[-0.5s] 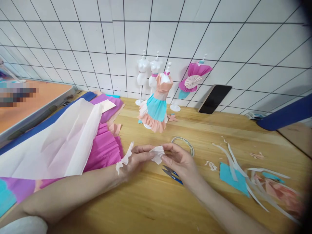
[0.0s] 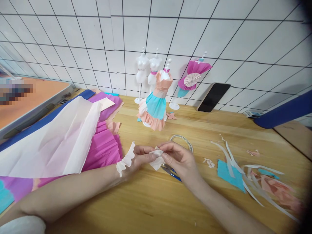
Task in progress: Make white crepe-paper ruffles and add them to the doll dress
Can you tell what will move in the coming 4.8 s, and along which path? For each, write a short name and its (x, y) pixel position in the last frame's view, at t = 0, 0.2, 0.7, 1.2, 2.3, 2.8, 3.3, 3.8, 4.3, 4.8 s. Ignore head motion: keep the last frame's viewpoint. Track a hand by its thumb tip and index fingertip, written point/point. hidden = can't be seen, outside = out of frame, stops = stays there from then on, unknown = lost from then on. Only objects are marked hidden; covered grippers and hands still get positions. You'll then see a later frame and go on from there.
small white crepe-paper ruffle: (156, 160) (157, 160) (155, 161) (151, 161) (148, 157) (149, 158) (151, 160) (151, 163) stops
blue thread snips: (172, 173) (172, 173) (172, 173) (172, 173) (171, 156) (171, 157) (169, 159) (167, 161) stops
left hand: (159, 155)/(164, 157) (162, 158)/(164, 160) (162, 158)/(165, 149) (162, 158)/(156, 161) (155, 151)/(152, 156) (157, 152)/(156, 155) (159, 156)/(158, 159) (160, 160)/(159, 162) stops
right hand: (161, 152)/(161, 152) (163, 152)/(163, 155) (162, 155)/(161, 160) (161, 155)/(157, 154) (168, 157)/(166, 155) (166, 157)/(161, 161) (162, 158)/(163, 165) (162, 159)/(164, 168) (162, 159)/(164, 169) (161, 158)/(169, 169)

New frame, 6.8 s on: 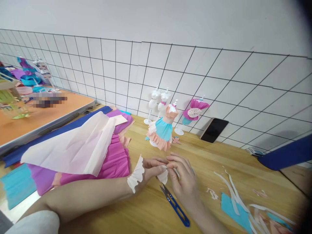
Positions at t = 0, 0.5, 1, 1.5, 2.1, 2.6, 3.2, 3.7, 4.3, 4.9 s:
small white crepe-paper ruffle: (163, 174) (165, 173) (162, 177) (164, 171) (165, 172) (164, 174) (165, 173) (164, 171) (164, 161) (161, 154)
long white pleated crepe-paper ruffle: (136, 174) (143, 180) (143, 174) (144, 177) (144, 180) (141, 175) (138, 168) (134, 155) (133, 157) (136, 164)
left hand: (169, 168)/(172, 169) (167, 172)/(166, 166) (163, 166)/(163, 166) (160, 164)/(161, 168) (159, 165)/(160, 171) (164, 166)/(162, 170) (167, 163)/(164, 170) (154, 145)/(154, 149) (156, 151)/(162, 165) (164, 164)/(167, 160)
right hand: (170, 167)/(167, 171) (168, 168)/(167, 172) (168, 170)/(163, 169) (168, 169)/(163, 166) (169, 169)/(162, 166) (169, 169)/(166, 157) (169, 168)/(171, 172) (168, 169)/(170, 174) (173, 165)/(169, 162) (172, 176)/(166, 161)

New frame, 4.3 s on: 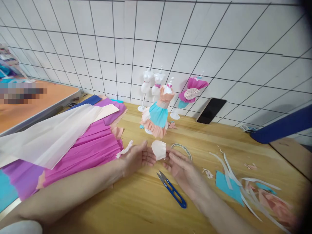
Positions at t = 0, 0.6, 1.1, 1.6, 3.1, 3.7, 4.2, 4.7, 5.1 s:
small white crepe-paper ruffle: (159, 150) (154, 143) (149, 147) (151, 151) (158, 162) (160, 167) stops
blue thread snips: (172, 190) (172, 190) (172, 190) (167, 181) (177, 162) (176, 164) stops
long white pleated crepe-paper ruffle: (125, 150) (127, 158) (127, 157) (129, 161) (133, 171) (133, 174) (133, 173) (132, 173) (131, 164)
left hand: (149, 141)/(156, 155) (158, 154)/(162, 149) (156, 151)/(155, 149) (159, 161)/(152, 159) (158, 167)/(153, 169) (160, 171)/(155, 174) unknown
right hand: (168, 154)/(164, 150) (168, 165)/(161, 150) (156, 173)/(153, 151) (169, 186)/(167, 182) (171, 162)/(170, 170) (169, 162)/(170, 174) (170, 163)/(172, 175) (169, 163)/(176, 177) (171, 164)/(176, 178)

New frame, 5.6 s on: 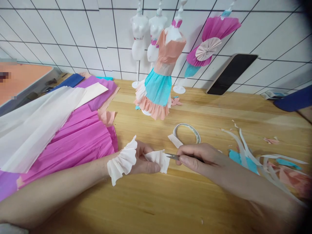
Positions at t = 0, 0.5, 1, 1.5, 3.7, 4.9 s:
small white crepe-paper ruffle: (159, 160) (161, 166) (163, 170) (163, 172) (163, 167) (164, 173)
blue thread snips: (184, 158) (182, 160) (180, 161) (179, 163) (181, 161) (183, 162)
left hand: (165, 172)/(156, 173) (164, 175)/(157, 176) (164, 180)/(155, 181) (164, 182)/(154, 183) (163, 175)/(158, 178) (163, 181)/(160, 184)
right hand: (175, 155)/(182, 168) (172, 158)/(180, 172) (171, 160)/(181, 175) (169, 161)/(179, 175) (173, 159)/(181, 172) (176, 161)/(185, 172)

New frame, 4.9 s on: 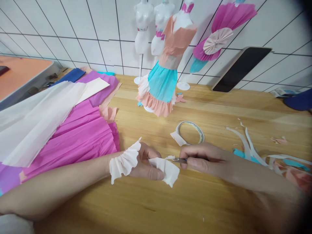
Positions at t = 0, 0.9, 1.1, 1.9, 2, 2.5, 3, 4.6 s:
blue thread snips: (187, 161) (183, 166) (183, 165) (182, 167) (182, 167) (181, 166) (181, 165) (175, 165)
long white pleated crepe-paper ruffle: (125, 162) (126, 165) (126, 165) (126, 165) (126, 166) (126, 166) (126, 165) (131, 169)
right hand: (179, 159)/(188, 170) (174, 165)/(184, 178) (173, 164)/(183, 178) (171, 165)/(180, 178) (171, 165)/(180, 178) (171, 166)/(179, 180) (172, 164)/(185, 180) (169, 164)/(181, 177)

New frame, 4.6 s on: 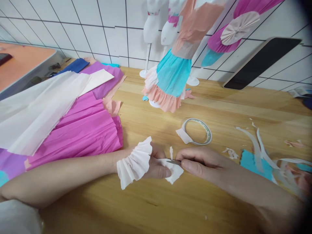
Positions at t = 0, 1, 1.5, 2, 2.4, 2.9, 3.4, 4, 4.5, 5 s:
small white crepe-paper ruffle: (172, 171) (173, 171) (173, 171) (172, 138) (164, 127) (159, 118) (156, 119) (164, 129) (179, 148) (158, 137)
blue thread snips: (181, 162) (179, 163) (180, 156) (180, 166) (179, 176) stops
long white pleated crepe-paper ruffle: (135, 163) (136, 164) (135, 163) (119, 139) (111, 144) (109, 147) (104, 144) (110, 160) (122, 142) (111, 119)
left hand: (172, 175)/(158, 172) (172, 177)/(155, 172) (171, 176)/(158, 172) (163, 147)/(182, 151) (153, 138)/(179, 129) (154, 139)/(173, 126) (148, 129)/(174, 126) (160, 143)/(179, 140) (155, 124)/(161, 117) (162, 126)/(153, 121)
right hand: (175, 161)/(186, 175) (172, 159)/(187, 174) (177, 152)/(186, 168) unknown

